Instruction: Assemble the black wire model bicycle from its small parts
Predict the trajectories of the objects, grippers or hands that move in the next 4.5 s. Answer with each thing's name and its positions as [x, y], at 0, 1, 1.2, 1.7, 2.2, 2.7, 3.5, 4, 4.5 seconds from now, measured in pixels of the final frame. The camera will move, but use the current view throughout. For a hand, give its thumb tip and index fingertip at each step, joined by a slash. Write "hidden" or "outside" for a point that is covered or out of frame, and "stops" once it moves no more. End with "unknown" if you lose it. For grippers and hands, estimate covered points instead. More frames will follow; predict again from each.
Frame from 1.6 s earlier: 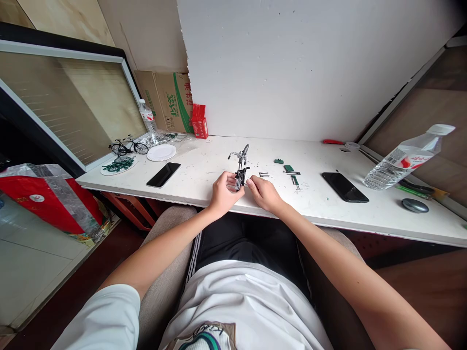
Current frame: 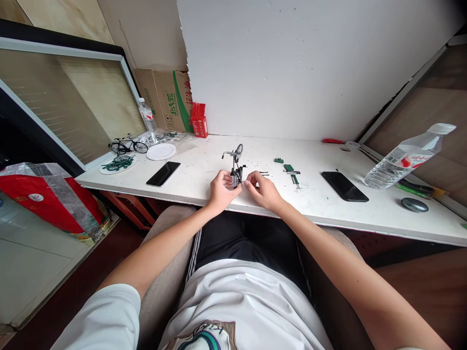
right hand: [246, 181]/[247, 183] [248, 178]/[251, 190] [246, 184]/[247, 185] [246, 181]/[247, 185] [247, 180]/[249, 187] [247, 179]/[253, 191] [246, 181]/[248, 187] [246, 180]/[254, 192] [246, 184]/[246, 185]

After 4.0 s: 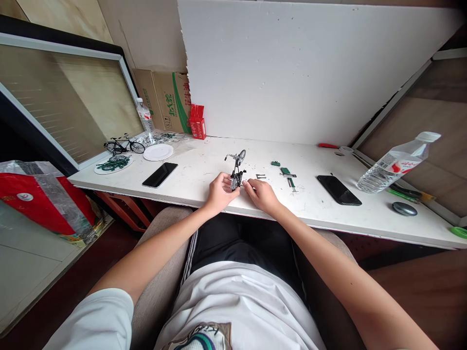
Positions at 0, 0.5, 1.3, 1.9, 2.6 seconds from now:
right hand: [243, 183]/[251, 194] [243, 186]/[243, 187] stops

